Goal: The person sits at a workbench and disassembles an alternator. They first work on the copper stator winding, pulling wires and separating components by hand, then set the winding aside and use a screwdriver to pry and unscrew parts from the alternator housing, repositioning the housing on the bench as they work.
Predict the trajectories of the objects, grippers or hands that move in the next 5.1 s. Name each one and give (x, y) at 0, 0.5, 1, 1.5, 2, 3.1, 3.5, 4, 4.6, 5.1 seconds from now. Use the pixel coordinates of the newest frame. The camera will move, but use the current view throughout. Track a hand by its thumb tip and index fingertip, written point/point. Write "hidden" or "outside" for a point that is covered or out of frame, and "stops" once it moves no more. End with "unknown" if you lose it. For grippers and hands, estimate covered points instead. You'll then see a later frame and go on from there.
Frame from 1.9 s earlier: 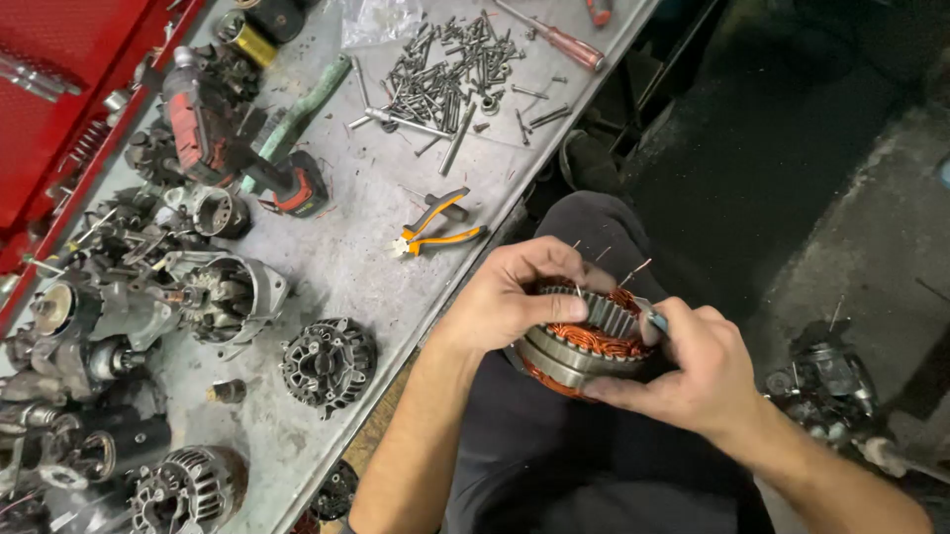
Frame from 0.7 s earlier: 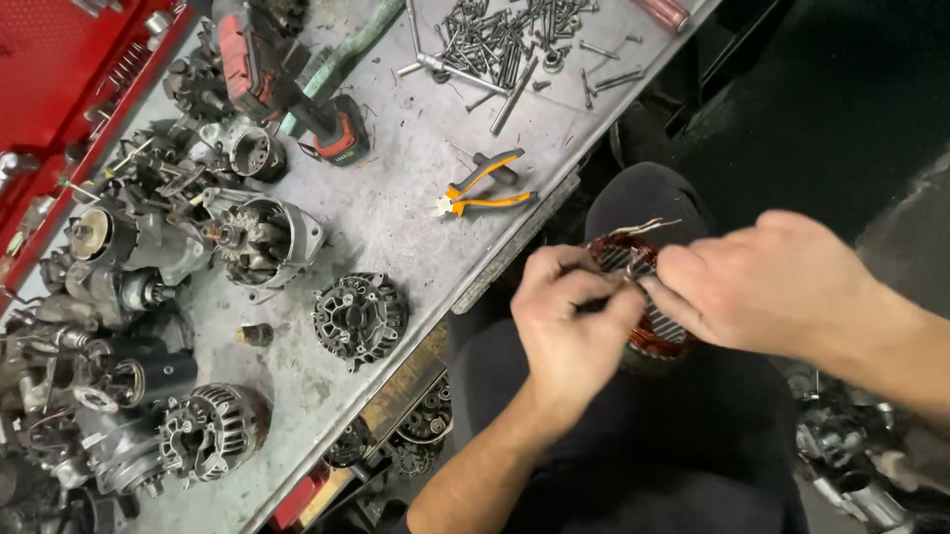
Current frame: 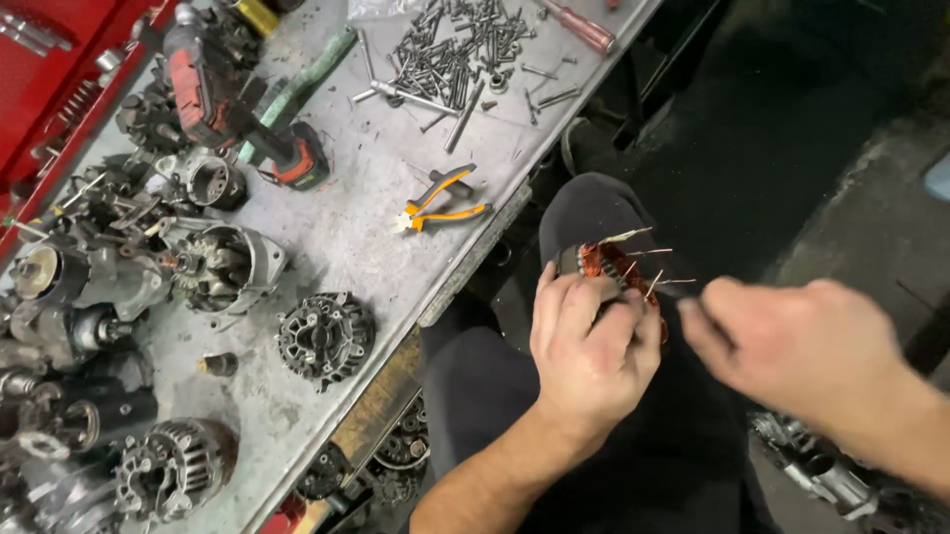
copper-wound stator ring: (612, 289) (618, 306) (651, 389) (612, 437) (614, 496) outside outside outside outside outside
small blue scraper knife: (658, 266) (743, 249) hidden hidden hidden hidden hidden hidden hidden (640, 367)
left hand: (648, 299)/(638, 300) (609, 285)/(598, 255) (585, 342)/(586, 262) (562, 366)/(540, 315) (571, 448)/(570, 411) (580, 459)/(553, 361) (583, 482)/(546, 361) (607, 457)/(610, 349) (594, 475)/(621, 359) (595, 477)/(617, 367)
right hand: (692, 286)/(751, 306) (721, 259)/(753, 269) (748, 336)/(687, 368) (745, 396)/(669, 363) (731, 481)/(682, 436) (672, 407)/(694, 391) (676, 446)/(694, 426) (674, 435)/(689, 411) (632, 422)/(665, 405) (635, 388)/(662, 384)

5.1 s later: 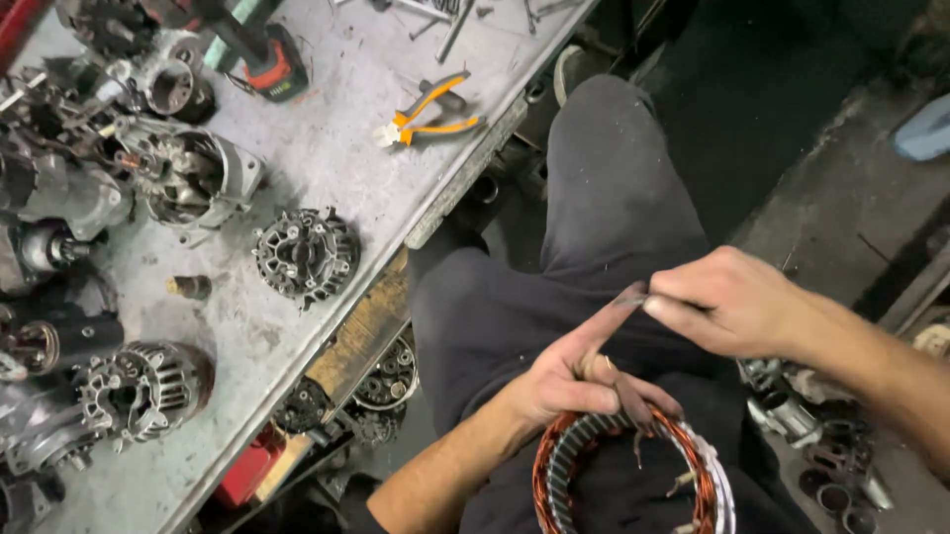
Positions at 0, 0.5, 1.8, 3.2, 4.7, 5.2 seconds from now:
copper-wound stator ring: (632, 478) (638, 471) (637, 245) (587, 157) (593, 152) (593, 149)
small blue scraper knife: (656, 297) (724, 400) (734, 188) (706, 132) (690, 123) (691, 121)
left hand: (611, 398)/(635, 295) (631, 391)/(653, 391) (611, 186)/(612, 158) (609, 106)/(598, 77) (595, 99)/(600, 68) (606, 95)/(601, 64)
right hand: (651, 317)/(677, 314) (759, 408)/(736, 401) (720, 203)/(700, 200) (638, 168)/(681, 145) (634, 180)/(663, 148) (634, 175)/(663, 148)

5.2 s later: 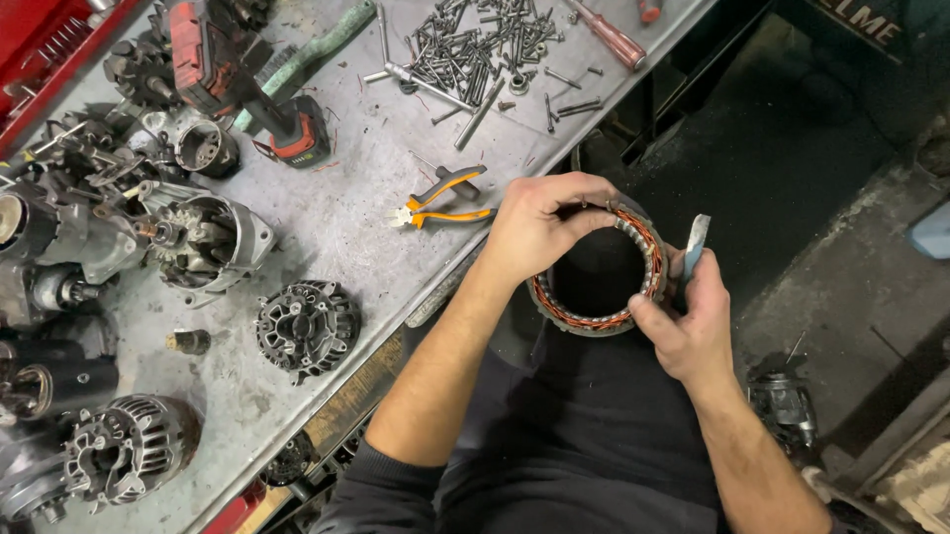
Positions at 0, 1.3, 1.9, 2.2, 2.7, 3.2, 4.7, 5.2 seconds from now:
left hand: (612, 220)/(609, 192) (621, 222)/(627, 203) (626, 241)/(628, 163) (649, 269)/(654, 251) (670, 237)/(651, 234) (656, 324)/(668, 294) (573, 358)/(577, 327) (594, 343)/(603, 335)

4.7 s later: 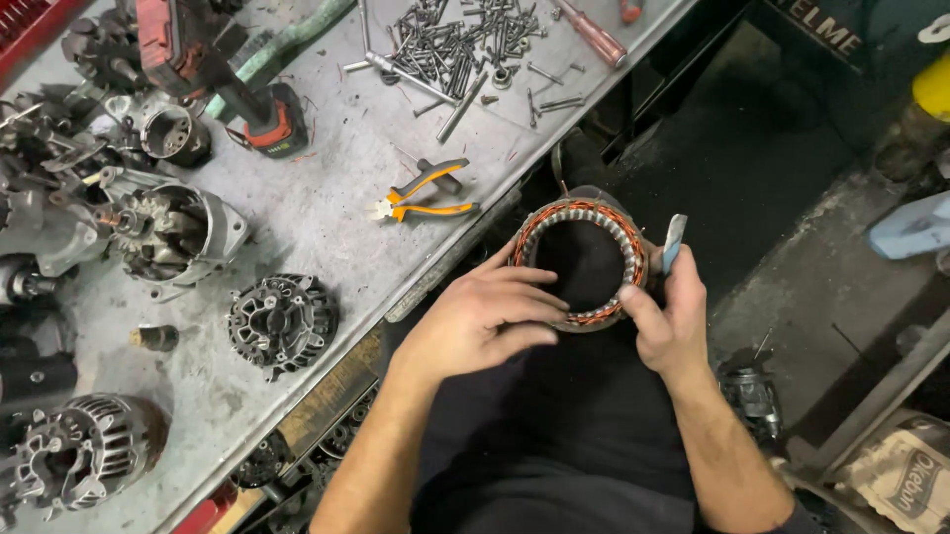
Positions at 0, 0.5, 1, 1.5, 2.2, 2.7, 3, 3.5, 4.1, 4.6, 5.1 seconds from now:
copper-wound stator ring: (580, 263) (589, 258) (589, 257) (573, 260) (538, 248) (628, 262) (618, 263) (624, 266) (630, 266) (623, 272) (621, 280)
small blue scraper knife: (671, 246) (683, 242) (682, 241) (714, 168) (506, 114) stops
left hand: (558, 348)/(562, 316) (579, 333)/(588, 325) (590, 323)/(593, 322) (570, 336)/(564, 310) (565, 324)/(542, 292) (657, 374)/(645, 307) (600, 301)/(592, 272) (608, 293)/(603, 256) (642, 317)/(623, 276) (616, 314)/(622, 292) (616, 314)/(615, 293)
right hand: (628, 290)/(638, 252) (639, 286)/(647, 247) (638, 283)/(648, 241) (713, 179)/(684, 200) (627, 150)/(588, 142) (730, 269)/(647, 208) (708, 258)/(620, 214) (712, 262)/(604, 227) (716, 267)/(625, 254) (716, 261)/(604, 235) (709, 259)/(607, 242)

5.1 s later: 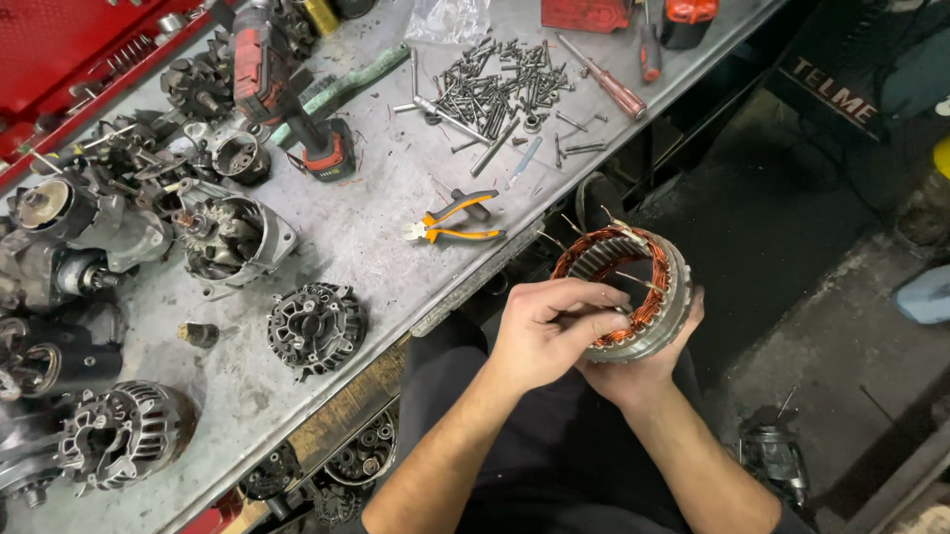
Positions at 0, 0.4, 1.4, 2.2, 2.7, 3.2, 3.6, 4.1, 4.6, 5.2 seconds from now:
copper-wound stator ring: (622, 294) (612, 296) (618, 301) (622, 298) (626, 302) (618, 303) (621, 306) (612, 310) (609, 315) (612, 318)
left hand: (615, 316)/(615, 299) (621, 318)/(615, 301) (633, 282)/(657, 286) (635, 315)/(618, 289) (634, 309)/(583, 299) (612, 313)/(562, 318) (595, 316)/(606, 299) (551, 274)/(561, 255) (577, 260)/(572, 237) (580, 259)/(565, 253)
right hand: (704, 284)/(611, 263) (688, 285)/(592, 267) (691, 289)/(621, 300) (693, 289)/(598, 256) (688, 287)/(598, 263) (680, 298)/(604, 267) (700, 284)/(599, 262) (695, 282)/(578, 273) (683, 282)/(592, 276) (666, 286)/(583, 283)

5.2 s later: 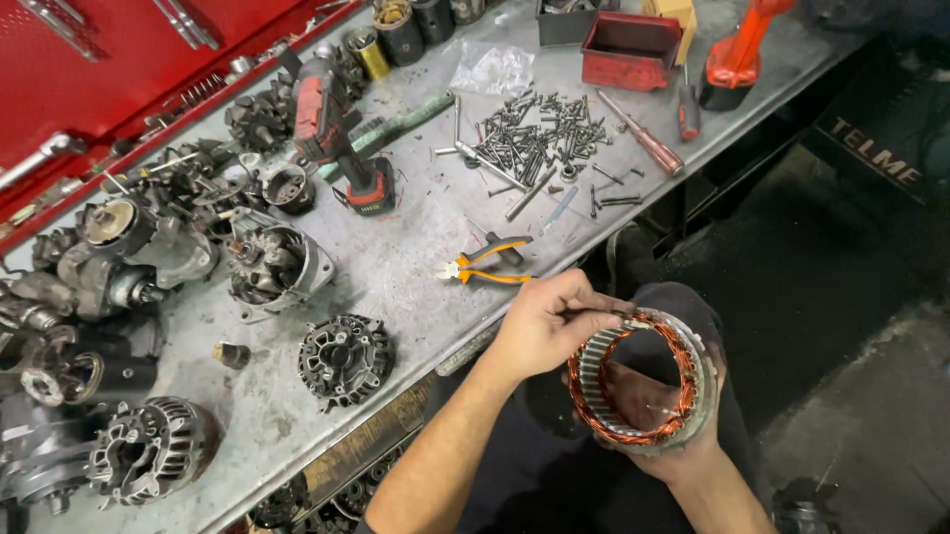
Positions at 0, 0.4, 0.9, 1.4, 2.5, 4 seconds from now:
left hand: (613, 319)/(598, 312) (621, 320)/(607, 299) (589, 325)/(584, 305) (584, 346)/(581, 320) (572, 346)/(590, 338) (471, 335)/(445, 312)
right hand: (700, 351)/(613, 339) (719, 351)/(594, 354) (715, 346)/(605, 345) (723, 353)/(603, 351) (732, 356)/(600, 353) unknown

